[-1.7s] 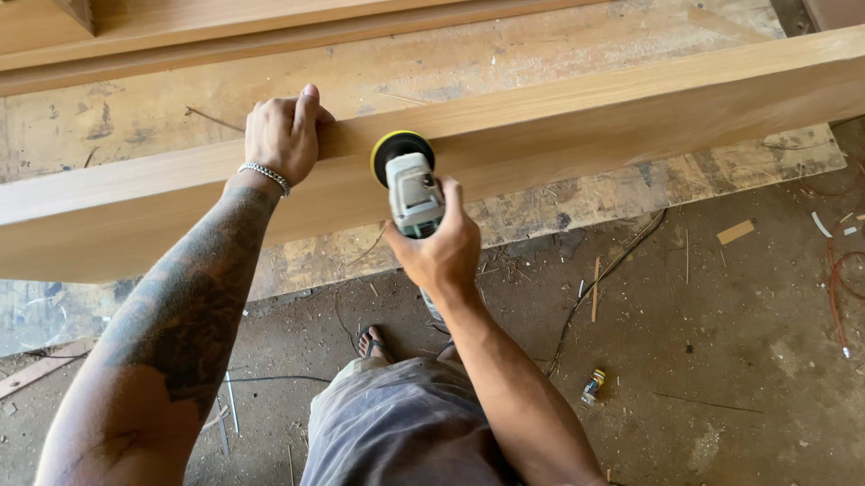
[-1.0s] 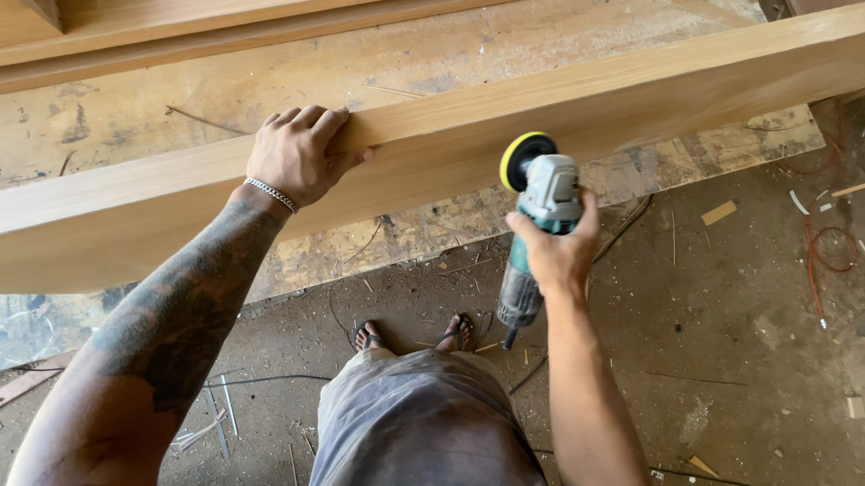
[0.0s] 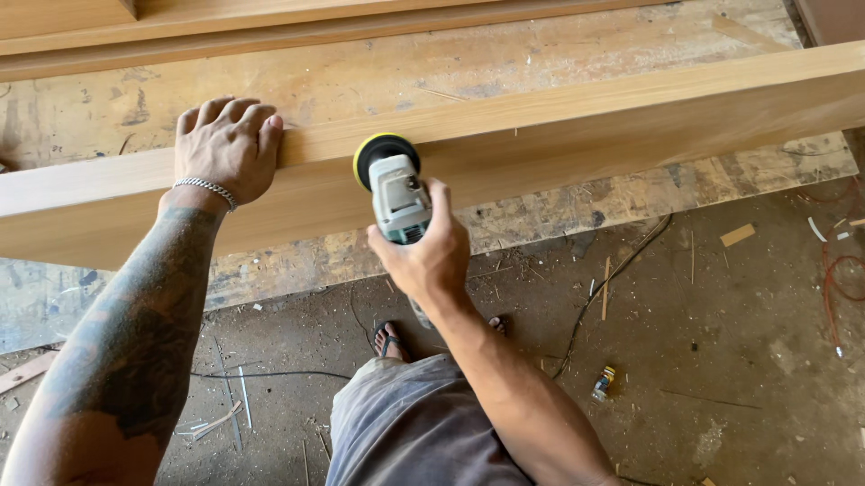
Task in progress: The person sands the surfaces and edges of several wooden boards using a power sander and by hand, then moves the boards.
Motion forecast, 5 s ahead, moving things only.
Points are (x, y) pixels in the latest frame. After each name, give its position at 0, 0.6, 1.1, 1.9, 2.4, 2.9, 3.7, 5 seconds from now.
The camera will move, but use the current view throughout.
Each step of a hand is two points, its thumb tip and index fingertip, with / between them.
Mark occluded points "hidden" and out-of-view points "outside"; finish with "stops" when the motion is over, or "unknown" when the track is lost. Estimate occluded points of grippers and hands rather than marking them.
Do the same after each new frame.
teal power sander with yellow disc: (403, 219) (644, 182) (559, 194) (565, 191) (681, 184) (662, 176) (729, 173) (730, 249)
left hand: (279, 118)/(272, 114) (260, 127)/(236, 151) (249, 128)/(225, 161) (245, 125)/(220, 156) (228, 127)/(202, 162) (213, 129)/(191, 162) unknown
right hand: (376, 234)/(417, 188) (611, 174)/(653, 150) (537, 201)/(570, 171) (543, 199)/(576, 163) (657, 169)/(698, 154) (631, 172)/(665, 153) (696, 169)/(737, 151) (711, 233)/(746, 218)

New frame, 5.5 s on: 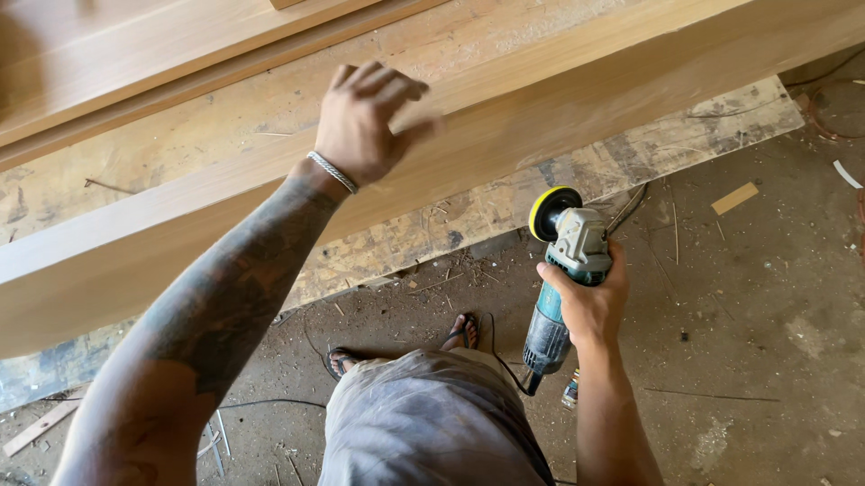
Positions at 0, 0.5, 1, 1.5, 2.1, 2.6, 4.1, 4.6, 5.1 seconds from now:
teal power sander with yellow disc: (566, 279) (580, 282) (579, 264) (556, 221) (480, 176) (572, 157) (610, 146) (577, 155) (455, 186)
left hand: (413, 102)/(415, 100) (415, 90)/(404, 100) (394, 171)/(411, 151) (398, 243)/(401, 242) (386, 108)/(351, 140) (380, 111)/(348, 143) (373, 116)/(343, 154) (374, 117)/(342, 149) (361, 112)/(341, 148)
right hand: (544, 267)/(581, 239) (557, 270)/(597, 242) (547, 251)/(601, 229) (517, 220)/(573, 186) (453, 192)/(491, 145) (539, 160)/(583, 119) (578, 144)/(625, 111) (542, 166)/(580, 128) (443, 200)/(477, 158)

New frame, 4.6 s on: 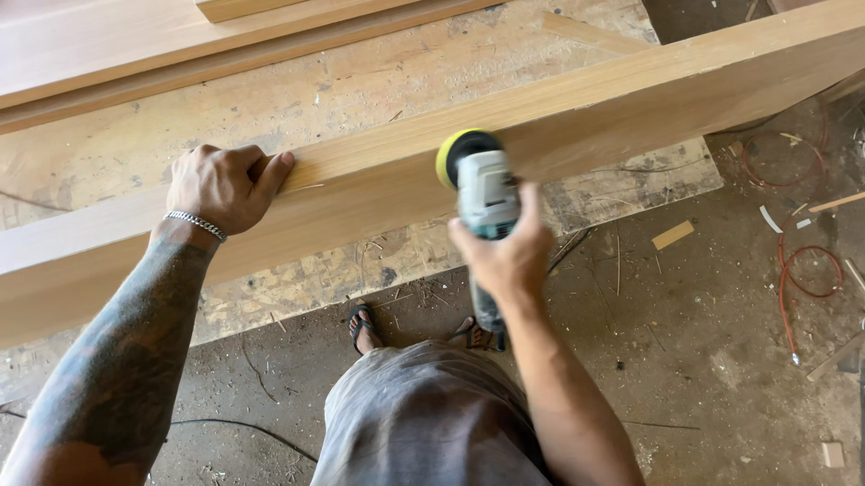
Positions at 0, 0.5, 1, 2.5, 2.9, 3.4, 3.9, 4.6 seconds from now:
teal power sander with yellow disc: (487, 220) (358, 245) (517, 219) (618, 187) (608, 187) (759, 136) (670, 158) (840, 118)
left hand: (286, 161)/(251, 190) (275, 152)/(254, 186) (275, 140)/(257, 183) (270, 156)/(254, 187) (264, 159)/(249, 190) (255, 149)/(237, 190) (556, 104)/(506, 104) (555, 106)/(493, 112)
right hand: (452, 228)/(491, 193) (345, 260)/(384, 218) (478, 211)/(528, 187) (591, 183)/(638, 152) (572, 186)/(610, 158) (725, 131)/(783, 106) (646, 166)/(683, 122) (800, 114)/(864, 84)

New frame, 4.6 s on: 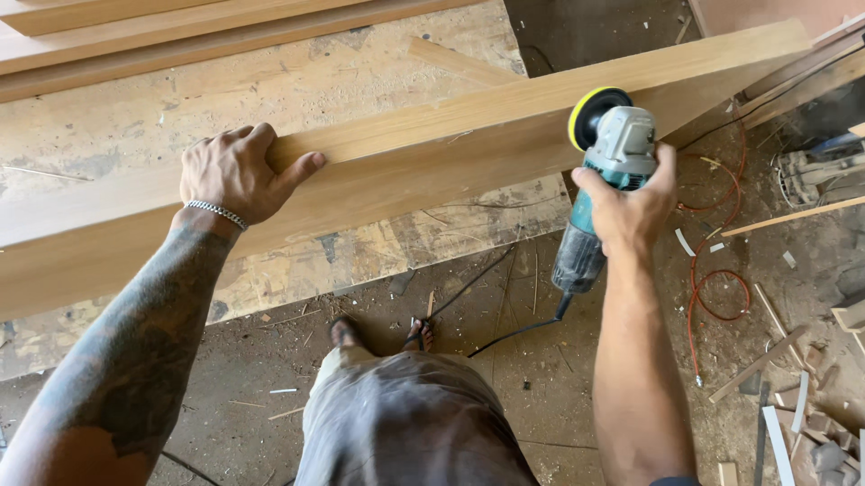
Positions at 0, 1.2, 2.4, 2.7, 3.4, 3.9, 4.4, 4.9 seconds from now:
teal power sander with yellow disc: (605, 182) (588, 178) (618, 167) (709, 154) (738, 161) (747, 141) (793, 132) (707, 143)
left hand: (319, 158)/(266, 159) (417, 123)/(390, 90) (490, 147)/(449, 111) (489, 148)/(448, 112) (499, 141)/(440, 123) (495, 142)/(437, 128) (492, 145)/(434, 129) (488, 146)/(433, 131)
right hand: (570, 175)/(627, 150) (564, 179)/(603, 146) (600, 176)/(634, 136) (684, 150)/(736, 119) (715, 162)/(767, 138) (715, 140)/(756, 110) (771, 123)/(820, 98) (685, 150)/(718, 125)

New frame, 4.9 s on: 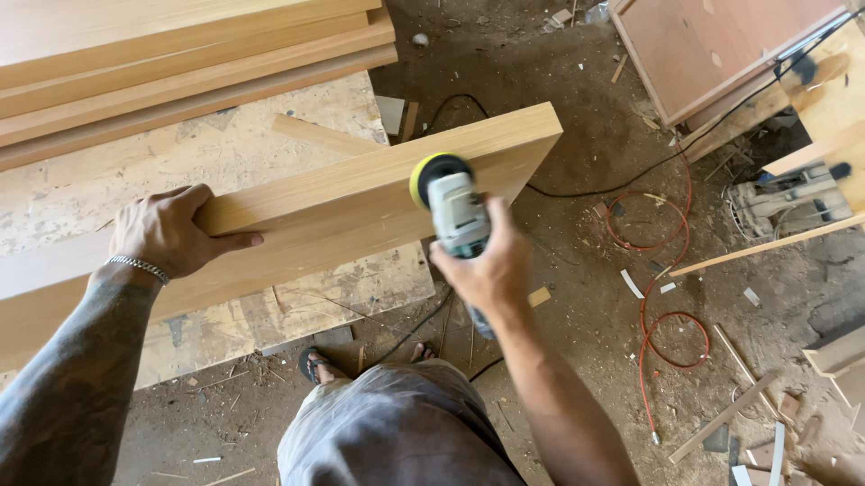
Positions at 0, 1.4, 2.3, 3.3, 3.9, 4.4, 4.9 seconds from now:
teal power sander with yellow disc: (459, 234) (546, 409) (460, 436) outside outside outside outside
left hand: (260, 241)/(196, 230) (300, 213)/(267, 181) (228, 231)/(232, 213) outside outside outside outside
right hand: (438, 242)/(468, 214) (548, 365)/(557, 380) (520, 411)/(488, 405) (123, 456)/(148, 435) unknown

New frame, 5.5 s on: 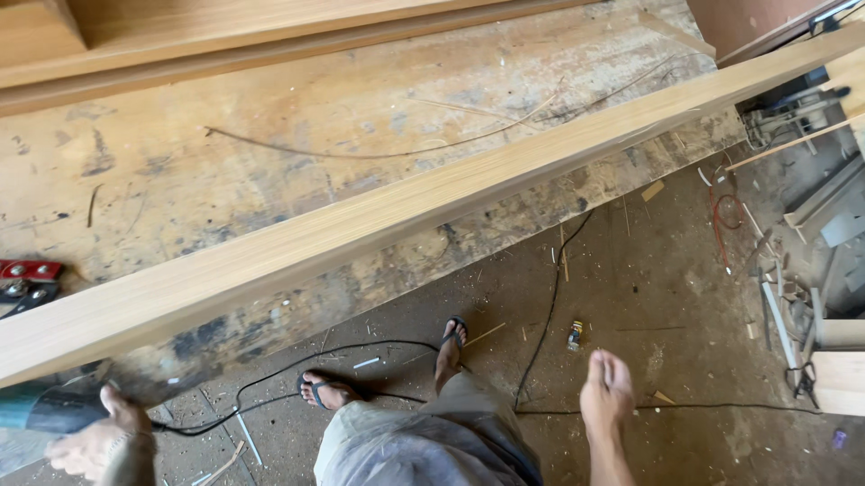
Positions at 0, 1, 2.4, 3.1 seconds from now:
teal power sander with yellow disc: (41, 408) (291, 320) stops
left hand: (121, 386)/(69, 458) (534, 118)/(501, 147) (571, 107)/(560, 100) (581, 164)/(580, 172)
right hand: (601, 353)/(603, 354) (617, 135)/(652, 94) (681, 151)/(688, 137) (687, 114)/(671, 79)

